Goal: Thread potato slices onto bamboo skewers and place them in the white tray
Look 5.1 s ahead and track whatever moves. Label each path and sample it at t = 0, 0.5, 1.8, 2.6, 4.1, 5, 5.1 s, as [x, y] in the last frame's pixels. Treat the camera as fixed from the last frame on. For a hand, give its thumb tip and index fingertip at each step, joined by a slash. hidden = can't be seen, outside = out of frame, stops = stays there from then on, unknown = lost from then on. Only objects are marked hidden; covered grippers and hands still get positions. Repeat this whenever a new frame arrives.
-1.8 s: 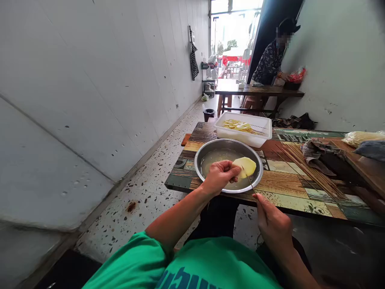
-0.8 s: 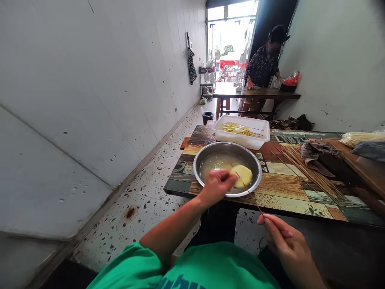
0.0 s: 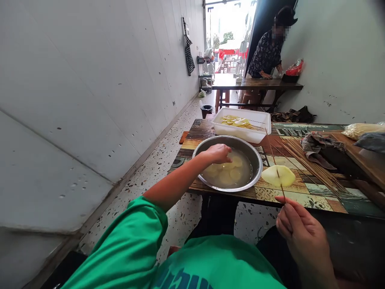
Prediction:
bamboo skewer: [279, 177] [269, 177] [247, 190] [244, 182] [244, 182] [249, 181] [249, 181]
large potato slice: [279, 176] [269, 180] [247, 191] [248, 192] [248, 190] [256, 191] [256, 192]
potato slice: hidden hidden [225, 141] [228, 144] [231, 150] [228, 143] [229, 143]
left hand: [230, 163]/[230, 156] [226, 176]/[231, 172] [225, 141]/[218, 142] [224, 148]/[222, 148] [230, 152]/[228, 153] [229, 144]/[224, 147] [230, 144]/[225, 147]
right hand: [283, 202]/[276, 196] [276, 208]/[269, 204] [260, 215]/[254, 218] [262, 218]/[251, 217] [252, 200]/[249, 204] [260, 207]/[254, 204] [261, 207]/[254, 204]

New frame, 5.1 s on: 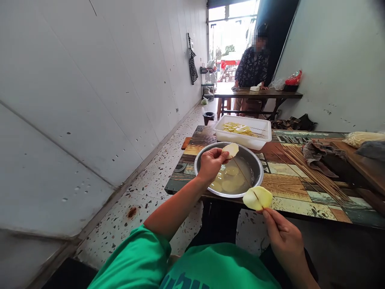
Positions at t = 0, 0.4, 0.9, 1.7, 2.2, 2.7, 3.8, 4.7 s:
bamboo skewer: [250, 187] [251, 189] [252, 188] [253, 182] [276, 181] [277, 181] [254, 189] [249, 187]
large potato slice: [257, 198] [257, 200] [257, 199] [257, 192] [278, 188] [279, 191] [259, 197] [253, 195]
potato slice: [230, 150] [232, 151] [235, 153] [244, 160] [272, 168] [274, 170] [249, 181] [245, 179]
left hand: [232, 151]/[227, 154] [230, 150]/[226, 152] [234, 152]/[228, 155] [240, 160]/[240, 165] [238, 160]/[240, 166] [239, 176]/[239, 172] [230, 151]/[230, 150] [229, 146]/[226, 151]
right hand: [263, 214]/[256, 211] [264, 212]/[258, 217] [262, 207]/[258, 216] [262, 207]/[254, 207] [281, 201]/[273, 201] [283, 204]/[277, 206] [265, 208]/[259, 212] [260, 206]/[258, 213]

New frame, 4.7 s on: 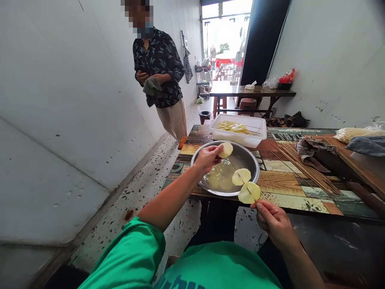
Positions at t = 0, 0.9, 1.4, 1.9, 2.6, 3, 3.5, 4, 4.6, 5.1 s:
bamboo skewer: [245, 185] [249, 187] [252, 182] [249, 184] [249, 184] [247, 184] [254, 185] [252, 190] [253, 190] [258, 191]
large potato slice: [249, 193] [254, 197] [257, 191] [253, 193] [254, 192] [252, 194] [260, 196] [258, 202] [259, 201] [264, 202]
potato slice: [241, 177] [246, 181] [248, 175] [245, 176] [245, 176] [243, 175] [250, 178] [249, 183] [249, 182] [254, 183]
potato slice: [225, 150] [228, 152] [228, 148] [229, 148] [230, 149] [233, 151] [235, 154] [238, 155] stops
left hand: [225, 144]/[222, 149] [227, 151]/[227, 149] [227, 148]/[227, 146] [230, 148]/[227, 147] [232, 148]/[230, 148] [234, 150]/[231, 149] [234, 151]/[233, 152] [238, 152]/[236, 152] [236, 153]/[235, 154] [239, 152]/[237, 152]
right hand: [257, 203]/[254, 210] [262, 206]/[257, 212] [263, 200]/[258, 206] [261, 203]/[254, 210] [258, 205]/[254, 206] [260, 203]/[254, 210] [269, 211]/[262, 219] [266, 217]/[260, 217] [265, 219]/[261, 215] [270, 218]/[264, 216]

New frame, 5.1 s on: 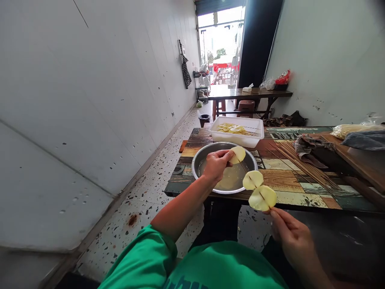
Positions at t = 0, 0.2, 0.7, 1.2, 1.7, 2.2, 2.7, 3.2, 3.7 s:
bamboo skewer: [257, 188] [257, 189] [252, 185] [250, 181] [252, 177] [247, 177] [244, 178] [246, 178] [245, 182]
large potato slice: [263, 198] [263, 200] [257, 196] [255, 190] [255, 184] [250, 184] [248, 185] [249, 187] [250, 190]
potato slice: [253, 181] [253, 181] [249, 177] [246, 173] [248, 168] [248, 167] [245, 168] [245, 169] [244, 173]
left hand: [236, 151]/[235, 152] [236, 151]/[236, 151] [234, 153]/[235, 155] [238, 155]/[236, 158] [241, 161]/[240, 166] unknown
right hand: [268, 213]/[263, 212] [269, 216]/[264, 212] [267, 210]/[258, 210] [260, 201]/[252, 203] [262, 194]/[256, 199] [253, 196]/[246, 198] [253, 196]/[248, 203] [255, 198]/[251, 205] [255, 204]/[252, 207]

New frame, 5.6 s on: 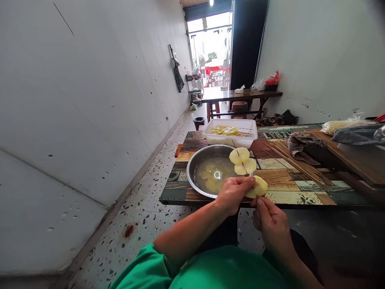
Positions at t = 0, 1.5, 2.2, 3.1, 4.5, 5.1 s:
bamboo skewer: [246, 173] [248, 184] [279, 177] [264, 179] [244, 190] [244, 189]
large potato slice: [257, 187] [254, 195] [283, 191] [269, 191] [251, 200] [251, 199]
potato slice: [245, 167] [250, 176] [279, 171] [262, 173] [241, 184] [241, 183]
potato slice: [239, 156] [238, 163] [271, 154] [254, 158] [232, 172] [232, 170]
left hand: [258, 176]/[259, 188] [250, 171]/[253, 178] [227, 163]/[230, 158] unknown
right hand: [257, 198]/[254, 208] [257, 207]/[253, 218] [284, 203]/[278, 210] [274, 203]/[268, 210] [257, 211]/[255, 221] [256, 211]/[255, 219]

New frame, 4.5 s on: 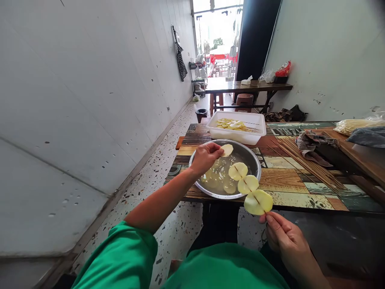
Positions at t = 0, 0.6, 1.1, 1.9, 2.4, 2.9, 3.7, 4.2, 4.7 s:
bamboo skewer: [251, 191] [251, 190] [250, 189] [251, 189] [251, 190] [252, 190] [251, 187] [262, 161] [241, 124]
large potato slice: [258, 202] [258, 200] [258, 200] [257, 199] [257, 200] [258, 199] [258, 196] [270, 169] [241, 124]
potato slice: [248, 185] [248, 183] [247, 183] [248, 183] [249, 183] [250, 183] [248, 181] [259, 156] [234, 121]
potato slice: [238, 171] [238, 169] [237, 169] [239, 169] [239, 169] [240, 168] [237, 167] [247, 147] [227, 119]
small potato slice: [226, 150] [227, 149] [227, 151] [229, 150] [230, 152] [231, 152] [229, 154] [237, 138] [222, 116]
left hand: [226, 151]/[222, 152] [228, 150]/[223, 150] [227, 151]/[223, 152] [229, 150]/[227, 150] [230, 152]/[228, 152] [230, 153]/[228, 154] [229, 154]/[225, 157] [212, 164]/[211, 173] [211, 174]/[212, 181]
right hand: [266, 215]/[261, 224] [264, 214]/[262, 222] [263, 213]/[262, 220] [266, 210]/[262, 220] [265, 211]/[262, 222] [266, 210]/[264, 222] [264, 210]/[259, 209] [279, 177]/[274, 178] [257, 123]/[261, 122]

